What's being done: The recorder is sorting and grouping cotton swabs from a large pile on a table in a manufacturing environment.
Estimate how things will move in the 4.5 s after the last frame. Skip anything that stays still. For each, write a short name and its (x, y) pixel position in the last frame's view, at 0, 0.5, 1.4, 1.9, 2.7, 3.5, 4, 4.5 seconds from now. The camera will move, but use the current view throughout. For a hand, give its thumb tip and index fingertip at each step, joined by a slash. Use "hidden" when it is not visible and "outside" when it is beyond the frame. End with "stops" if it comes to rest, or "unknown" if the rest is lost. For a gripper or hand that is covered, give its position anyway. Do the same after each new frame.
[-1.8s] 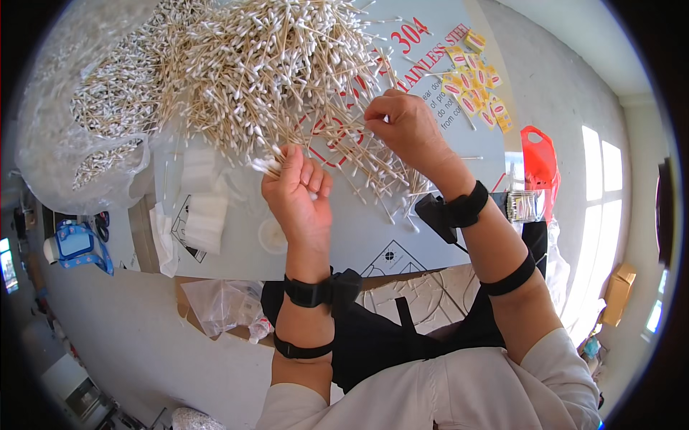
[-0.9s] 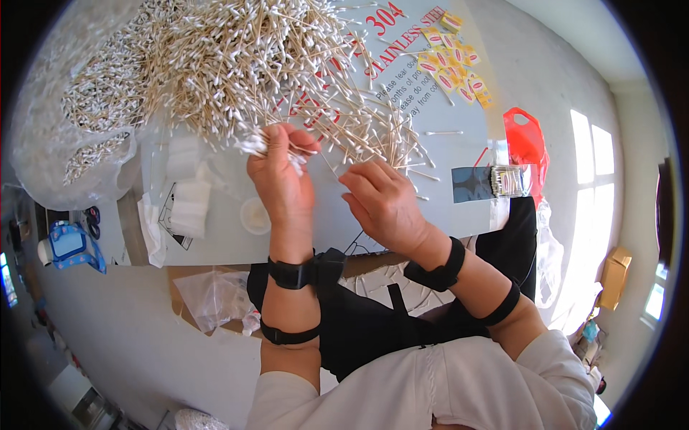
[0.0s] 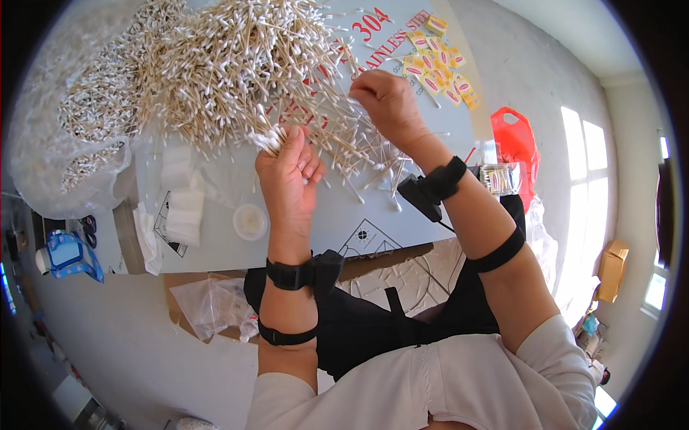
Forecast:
bundle of cotton swabs: (276, 142) (290, 155) (292, 147) (310, 146) (309, 143) (273, 146) stops
left hand: (296, 128)/(305, 133) (300, 134)/(313, 140) (305, 129)/(316, 138) (326, 127)/(335, 137) (316, 126)/(328, 128) (284, 130)/(295, 143) (290, 130)/(304, 133) (287, 131)/(299, 135)
right hand: (354, 93)/(355, 88) (347, 199)/(342, 190) (396, 145)/(392, 145) (383, 117)/(385, 115) (347, 149)/(349, 144) (406, 156)/(407, 150) (394, 122)/(397, 123) (392, 148)/(396, 147)

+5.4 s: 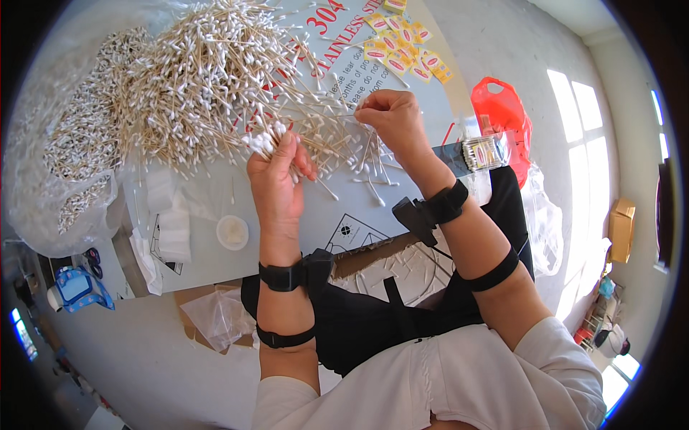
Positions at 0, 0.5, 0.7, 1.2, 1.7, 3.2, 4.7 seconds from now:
bundle of cotton swabs: (269, 144) (264, 146) (251, 146) (275, 147) (213, 168) (195, 182) (217, 165)
left hand: (289, 134)/(299, 140) (278, 135)/(294, 139) (263, 135)/(277, 137) (285, 131)/(297, 133) (216, 149)/(235, 154) (193, 163)/(211, 162) (220, 144)/(235, 150)
right hand: (355, 111)/(360, 115) (331, 119)/(327, 115) (349, 93)/(349, 89) (310, 143)/(312, 141) (365, 122)/(369, 122) (333, 214)/(332, 195) (392, 146)/(389, 144)

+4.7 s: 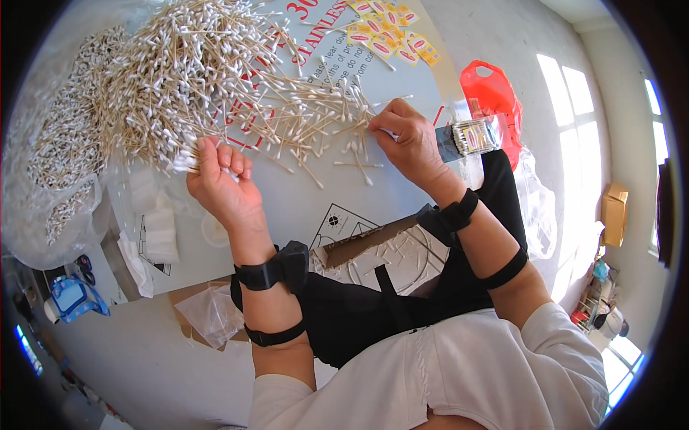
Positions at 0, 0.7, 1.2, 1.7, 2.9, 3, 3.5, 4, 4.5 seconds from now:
bundle of cotton swabs: (198, 159) (248, 137) hidden hidden (251, 137) (254, 138) (241, 137) (213, 151) (228, 142)
left hand: (200, 138)/(216, 142) (267, 122)/(275, 136) unknown
right hand: (380, 131)/(377, 129) (365, 112)/(368, 110) (375, 129)/(371, 128) (362, 132)/(356, 125) (352, 154)/(356, 149) (344, 140)/(348, 142) (313, 139)/(309, 135) (294, 117)/(289, 118) (320, 138)/(319, 134)

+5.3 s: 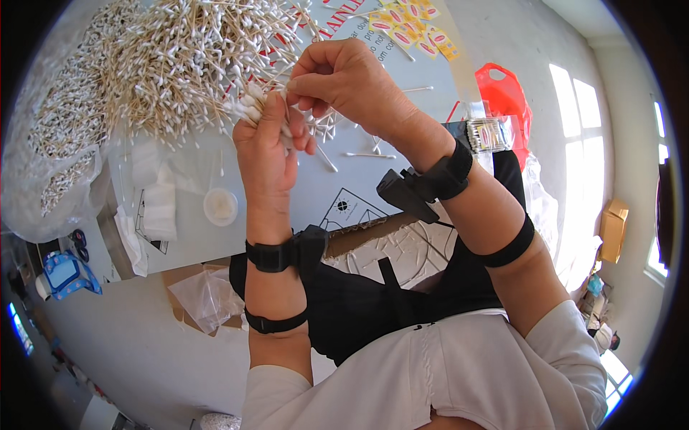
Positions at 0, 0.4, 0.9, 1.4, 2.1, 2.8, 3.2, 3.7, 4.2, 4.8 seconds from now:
bundle of cotton swabs: (259, 111) (205, 127) (220, 121) (240, 115) (241, 115) (233, 117) (211, 125) (191, 140) (208, 128) (227, 120)
left hand: (270, 94)/(291, 99) (208, 106)/(235, 109) (218, 101)/(246, 108) (265, 99)/(266, 106) (265, 102)/(267, 106) (254, 102)/(258, 105) (232, 105)/(238, 112) (204, 115)/(214, 124) (223, 107)/(231, 116) (245, 102)/(250, 107)
right hand: (294, 85)/(299, 89) (337, 140)/(338, 135) (381, 119)/(390, 107) (439, 95)/(440, 82) (387, 97)/(384, 92) (362, 88)/(364, 79) (345, 97)/(343, 75) (323, 147)/(306, 122) (314, 55)/(318, 56) (295, 69)/(298, 78)

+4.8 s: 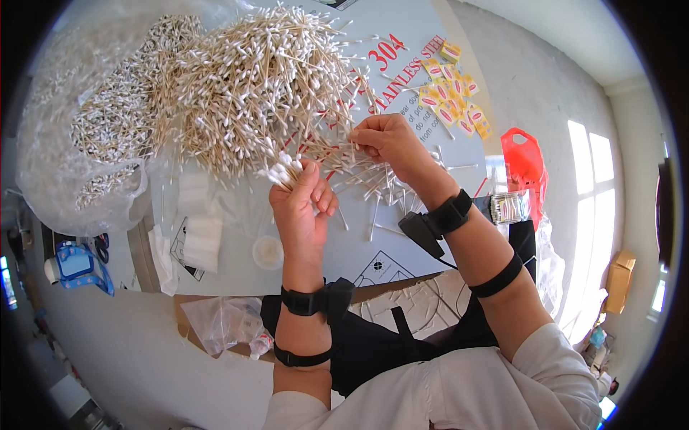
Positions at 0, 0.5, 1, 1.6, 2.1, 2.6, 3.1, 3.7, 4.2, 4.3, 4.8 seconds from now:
bundle of cotton swabs: (291, 175) (292, 175) (307, 174) (308, 172) (298, 174) (300, 182) (304, 178) (297, 182) stops
left hand: (310, 162)/(313, 167) (314, 163)/(315, 166) (329, 162)/(335, 163) (328, 161)/(333, 170) (322, 168)/(321, 167) (312, 170)/(320, 168) (312, 162)/(325, 159) (304, 165)/(313, 165) stops
right hand: (353, 135)/(354, 143) (355, 133)/(355, 126) (341, 172)/(343, 174) (338, 166)/(332, 161) (335, 93)/(337, 90) (376, 123)/(376, 129) (341, 183)/(337, 179) (342, 114)/(335, 103) (347, 115)/(341, 113) (335, 113)/(331, 108) (365, 109)/(367, 101)

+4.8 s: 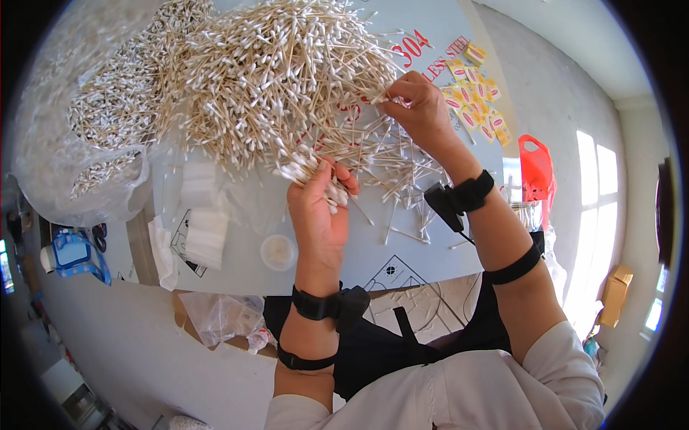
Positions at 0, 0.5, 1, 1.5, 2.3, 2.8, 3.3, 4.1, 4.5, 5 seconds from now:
left hand: (323, 162)/(330, 160) (329, 161)/(334, 159) (339, 161)/(346, 164) (346, 161)/(352, 165) (322, 159)/(331, 170) (324, 160)/(333, 171) (323, 160)/(333, 169) (329, 163)/(335, 172) unknown
right hand: (385, 105)/(387, 97) (399, 115)/(399, 105) (398, 133)/(398, 139) (362, 174)/(364, 178) (385, 82)/(394, 63) (390, 124)/(394, 117) (375, 89)/(384, 80) (398, 59)/(397, 61) (385, 68)/(391, 67) (383, 64)/(390, 66)

